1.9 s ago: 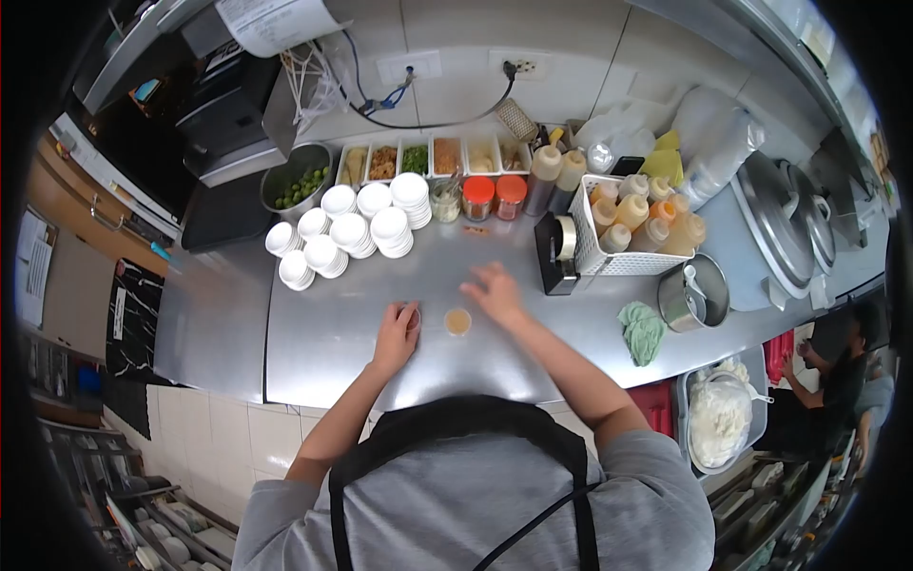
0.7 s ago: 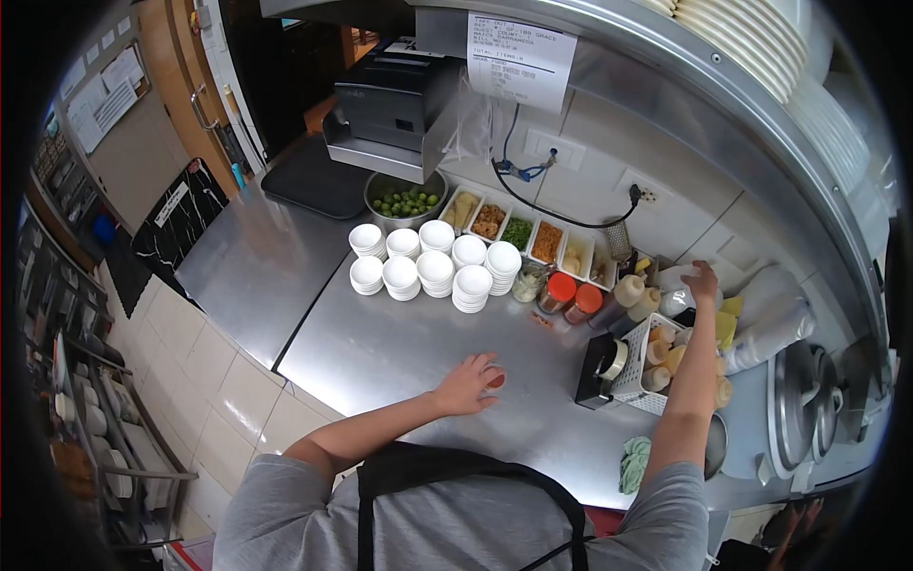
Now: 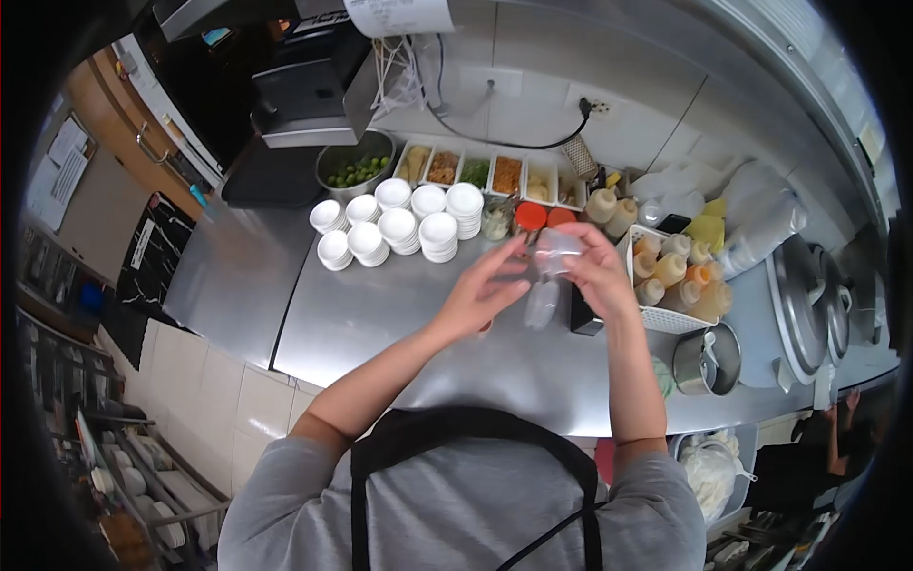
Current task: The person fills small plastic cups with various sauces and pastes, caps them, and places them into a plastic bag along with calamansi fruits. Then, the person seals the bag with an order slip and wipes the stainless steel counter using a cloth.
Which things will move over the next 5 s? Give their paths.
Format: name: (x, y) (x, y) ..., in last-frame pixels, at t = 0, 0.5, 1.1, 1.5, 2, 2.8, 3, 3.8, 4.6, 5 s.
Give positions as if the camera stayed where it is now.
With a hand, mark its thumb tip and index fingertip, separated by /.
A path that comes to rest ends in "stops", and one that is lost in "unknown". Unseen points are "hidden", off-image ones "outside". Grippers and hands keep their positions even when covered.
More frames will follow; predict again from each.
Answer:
small clear cup with hinged lid: (553, 257) (502, 277) (469, 264) (392, 340) (301, 438) outside outside hidden hidden hidden
stack of clear plastic cups: (561, 247) (514, 272) (586, 220) hidden hidden hidden hidden hidden hidden hidden
left hand: (524, 290)/(520, 242) (508, 299)/(508, 250) (471, 281)/(471, 242) (396, 347)/(392, 321) (322, 445)/(275, 419) outside outside unknown
right hand: (565, 260)/(562, 228) (522, 287)/(518, 257) (589, 225)/(605, 197) (647, 183)/(662, 167) (316, 398)/(295, 381) outside outside unknown

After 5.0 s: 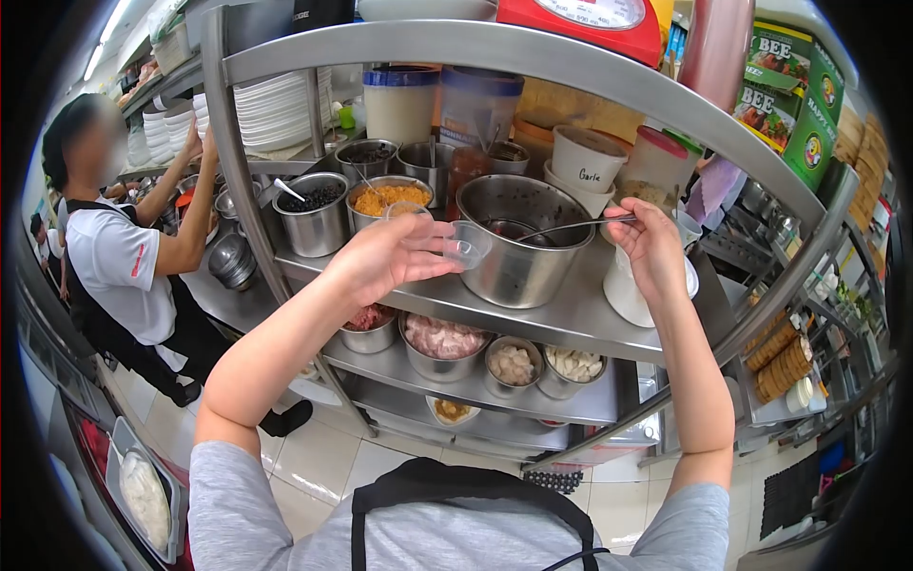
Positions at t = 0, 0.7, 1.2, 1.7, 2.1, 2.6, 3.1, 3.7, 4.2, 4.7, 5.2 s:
long metal spoon: (566, 226) (560, 202) (569, 195) (588, 227) (569, 238) (567, 206) (549, 211) (591, 203) (564, 240) (571, 208) (557, 215)
right hand: (641, 204)/(627, 203) (660, 166)/(636, 163) (673, 166)/(650, 160) (616, 190)/(603, 195) (618, 206)/(602, 206) (654, 192)/(640, 188) (645, 174)/(620, 171) (661, 181)/(645, 179) (616, 212)/(600, 216) (657, 201)/(643, 197) (661, 180)/(636, 175)

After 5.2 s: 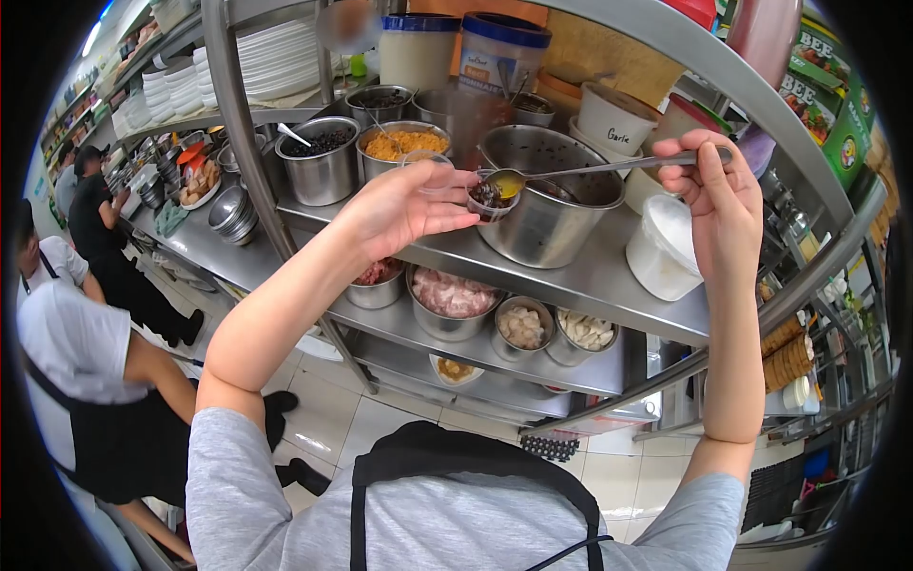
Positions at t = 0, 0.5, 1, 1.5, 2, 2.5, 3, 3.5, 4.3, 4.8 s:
small clear cup with hinged lid: (494, 197) (491, 196) (491, 196) (490, 194) (492, 195) (492, 196) (454, 245) (379, 342) (253, 453) (182, 510)
long metal spoon: (599, 168) (611, 163) (585, 198) (587, 186) (606, 151) (589, 160) (581, 203) hidden hidden hidden
left hand: (441, 162)/(460, 176) (441, 162)/(458, 173) (441, 159)/(460, 174) (441, 161)/(458, 172) (442, 162)/(458, 175) (442, 161)/(459, 175) (401, 221)/(433, 228) (335, 334)/(359, 326) (245, 463)/(252, 453) (177, 515)/(183, 508)
right hand: (714, 146)/(686, 137) (713, 156)/(692, 150) (663, 177)/(647, 175) (674, 177)/(659, 173) (713, 137)/(690, 128) (706, 149)/(685, 142) (655, 193)/(646, 179) (389, 370)/(388, 295) (267, 464)/(228, 427) (193, 518)/(164, 502)

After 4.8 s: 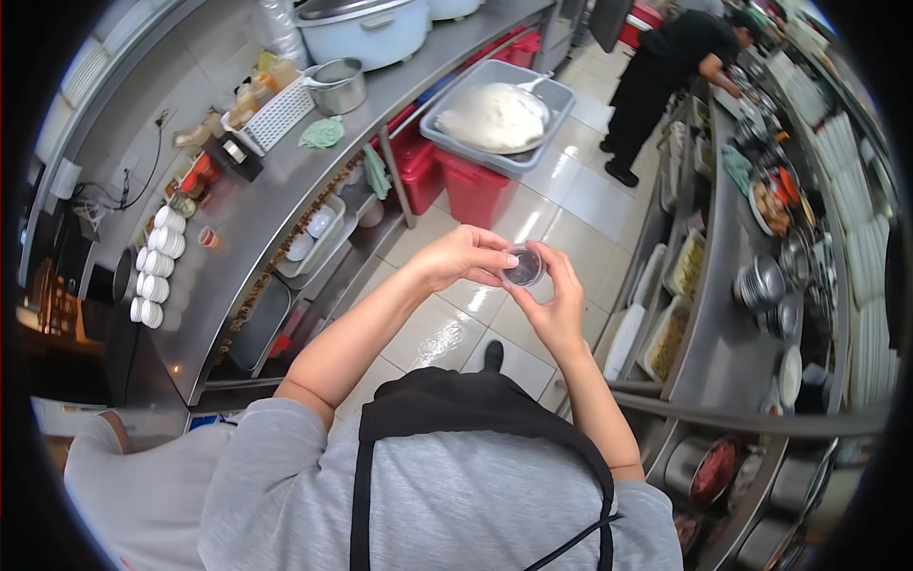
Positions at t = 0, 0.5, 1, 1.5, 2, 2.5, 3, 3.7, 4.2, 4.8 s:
small clear cup of red sauce: (208, 238) (208, 238) (208, 238) (208, 238) (208, 238) (208, 238) (208, 238) (198, 261) (196, 252) (197, 249)
small clear cup with hinged lid: (522, 266) (388, 177) (256, 208) (226, 224) (222, 210) (193, 233) hidden hidden hidden hidden
green cloth: (322, 133) (322, 133) (322, 133) (322, 133) (322, 133) (286, 165) (260, 214) (297, 149) stops
left hand: (515, 258)/(517, 255) (378, 175)/(382, 176) (246, 210)/(252, 208) (223, 225)/(224, 223) (218, 211)/(219, 214) (190, 232)/(191, 237) (197, 231)/(182, 227) (200, 260)/(187, 245) (203, 249)/(186, 235) (204, 249)/(188, 235)
right hand: (511, 283)/(534, 240) (389, 200)/(380, 154) (262, 225)/(247, 188) (222, 219)/(224, 220) (237, 195)/(241, 194) (277, 184)/(264, 177) (270, 213)/(251, 222) (265, 36)/(273, 36) outside outside

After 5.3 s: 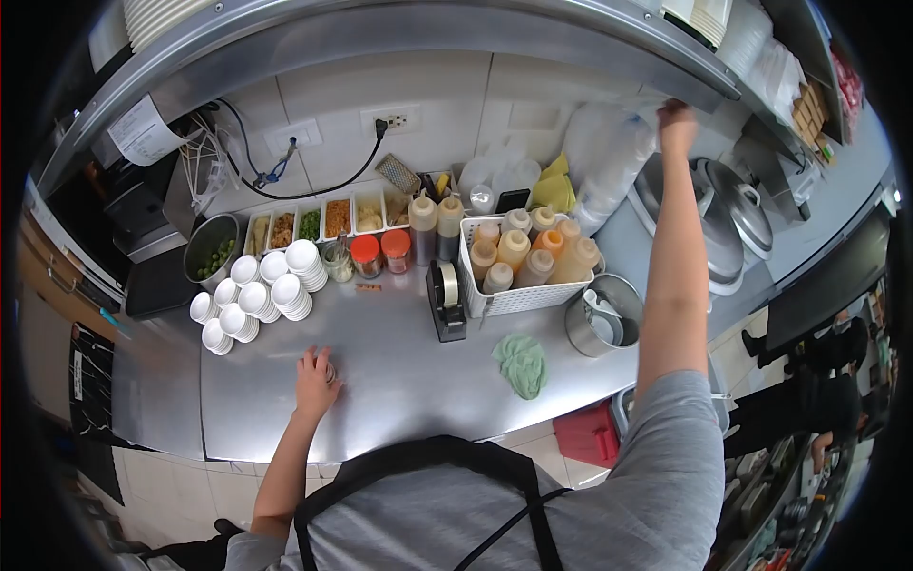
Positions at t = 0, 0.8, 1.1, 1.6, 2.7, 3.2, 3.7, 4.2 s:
small clear cup of red sauce: (328, 373) hidden hidden (336, 349) (320, 354) (327, 362) (333, 370) (333, 370)
small clear cup with hinged lid: hidden hidden hidden (339, 361) (308, 355) hidden hidden hidden
clear plastic bag: (642, 117) (488, 183) (389, 284) (251, 376) (317, 356) (331, 379) (333, 371) (333, 371)
left hand: (337, 385)/(327, 350) (366, 359)/(359, 320) (345, 335)/(352, 322) (213, 394)/(215, 372) (345, 414)/(347, 382) (305, 376)/(310, 363) (182, 268)/(184, 262) (225, 263)/(226, 259)
right hand: (662, 106)/(667, 100) (512, 159)/(509, 167) (377, 266)/(370, 250) (326, 327)/(340, 301) (328, 356)/(321, 348) (318, 376)/(316, 355) (366, 374)/(363, 351) (375, 357)/(380, 338)

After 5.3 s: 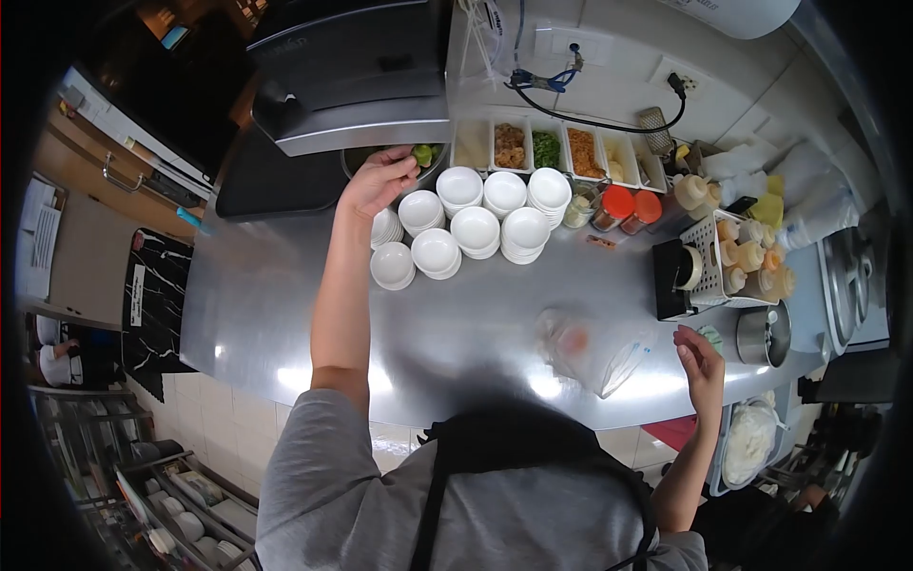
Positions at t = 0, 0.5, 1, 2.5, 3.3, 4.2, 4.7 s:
handful of green calamansi: (421, 154) hidden hidden (586, 361) hidden hidden hidden
left hand: (410, 160)/(414, 152) (368, 111)/(378, 109) (392, 111)/(401, 108) (596, 378)/(606, 343) (371, 154)/(367, 147) (395, 160)/(391, 163) (382, 162)/(377, 149)
right hand: (680, 348)/(682, 331) (678, 357)/(681, 342) (681, 357)/(684, 344) (651, 398)/(654, 377) (694, 359)/(696, 347) (680, 359)/(682, 347) unknown

